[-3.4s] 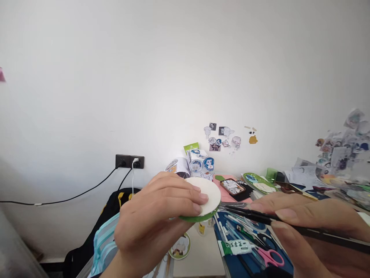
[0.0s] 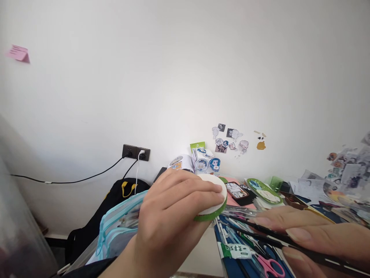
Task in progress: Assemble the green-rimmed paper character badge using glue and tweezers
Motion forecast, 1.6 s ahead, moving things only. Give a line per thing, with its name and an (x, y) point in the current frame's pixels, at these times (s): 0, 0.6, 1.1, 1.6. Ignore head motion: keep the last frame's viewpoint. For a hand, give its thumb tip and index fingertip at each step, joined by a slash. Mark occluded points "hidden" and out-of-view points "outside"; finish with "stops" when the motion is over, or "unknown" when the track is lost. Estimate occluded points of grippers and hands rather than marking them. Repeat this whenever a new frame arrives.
green-rimmed paper character badge: (207, 198) (213, 204) stops
black tweezers: hidden (324, 228) (315, 222) (316, 223)
left hand: (221, 199)/(230, 205) (221, 205)/(233, 211) stops

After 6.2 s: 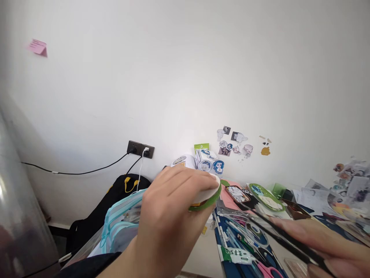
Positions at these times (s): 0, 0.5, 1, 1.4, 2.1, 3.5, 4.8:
green-rimmed paper character badge: (203, 192) (189, 168) (147, 142) (162, 146) (214, 188) (215, 197) (215, 198)
left hand: (213, 187)/(220, 191) (197, 158)/(191, 158) (152, 132)/(150, 142) (165, 138)/(158, 142) (220, 177)/(209, 172) (223, 183)/(213, 180) (226, 194)/(237, 201)

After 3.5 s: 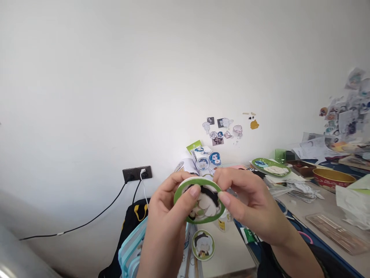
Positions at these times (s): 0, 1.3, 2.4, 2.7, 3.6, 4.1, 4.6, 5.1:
left hand: (201, 183)/(195, 183) (207, 194)/(214, 199) (203, 206)/(212, 208) (203, 199)/(207, 204) (199, 193)/(204, 196) (197, 192)/(203, 195) (200, 181)/(195, 188) (200, 182)/(196, 190)
right hand: (217, 198)/(232, 207) (216, 194)/(220, 197) (221, 204)/(222, 202) (220, 205)/(223, 179) (235, 179)/(226, 171) (244, 181)/(255, 171) (214, 187)/(209, 187) (226, 181)/(217, 169)

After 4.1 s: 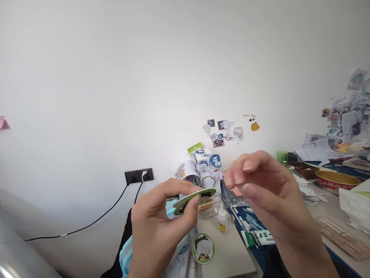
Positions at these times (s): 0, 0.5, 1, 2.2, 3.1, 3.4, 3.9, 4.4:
green-rimmed paper character badge: (194, 200) (198, 202) (197, 205) (198, 210) (199, 211) (198, 209) (197, 204) (194, 202)
left hand: (194, 195)/(199, 198) (197, 185)/(193, 192) (197, 186)/(193, 193) (198, 187)/(193, 196) (202, 196)/(199, 201) (202, 197)/(201, 201) (195, 190)/(193, 195) (191, 194)/(188, 200)
right hand: (237, 185)/(247, 176) (211, 190)/(206, 190) (222, 185)/(213, 174) (225, 172)/(213, 178) (211, 197)/(214, 203) (212, 194)/(214, 202) (214, 195)/(215, 199) (214, 195)/(212, 198)

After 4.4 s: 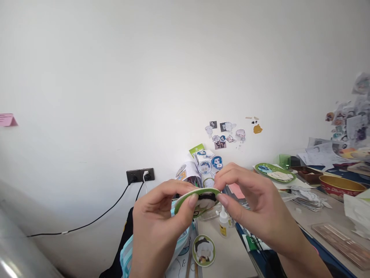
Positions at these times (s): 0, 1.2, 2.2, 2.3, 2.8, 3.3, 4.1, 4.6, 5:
green-rimmed paper character badge: (198, 202) (212, 198) (218, 196) (218, 195) (216, 198) (215, 200) (215, 201) stops
left hand: (195, 194)/(193, 200) (204, 200)/(209, 202) (202, 195)/(207, 198) (204, 195)/(209, 198) (204, 201)/(214, 202) (202, 204)/(215, 206) (203, 187)/(203, 194) (206, 188)/(204, 196) (206, 186)/(203, 192)
right hand: (218, 196)/(217, 198) (226, 192)/(224, 194) (224, 190)/(227, 193) (224, 191)/(227, 194) (224, 195)/(222, 194) (222, 195)/(221, 202) (221, 184)/(221, 190) (220, 182)/(223, 193) (216, 182)/(221, 195)

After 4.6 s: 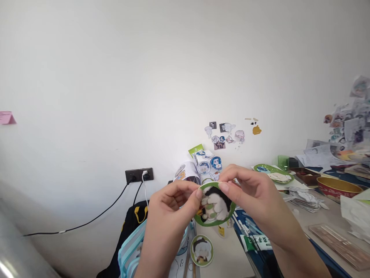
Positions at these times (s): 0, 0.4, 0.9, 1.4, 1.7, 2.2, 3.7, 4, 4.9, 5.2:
green-rimmed paper character badge: (214, 204) (212, 204) (210, 204) (203, 199) (211, 195) (212, 196) (214, 201) (215, 199) (218, 193) (218, 193)
left hand: (205, 188)/(203, 196) (205, 187)/(202, 192) (207, 185)/(206, 193) (206, 198)/(212, 198) (202, 201)/(210, 197) (202, 205)/(214, 206) (207, 186)/(207, 194) (209, 186)/(209, 188) (214, 205)/(216, 175) (214, 206)/(217, 176)
right hand: (219, 183)/(222, 193) (215, 182)/(220, 195) (214, 186)/(220, 198) (215, 191)/(214, 196) (229, 187)/(227, 190) (228, 190)/(226, 192) (212, 178)/(217, 190) (213, 179)/(218, 189) (216, 173)/(220, 180) (215, 173)/(220, 181)

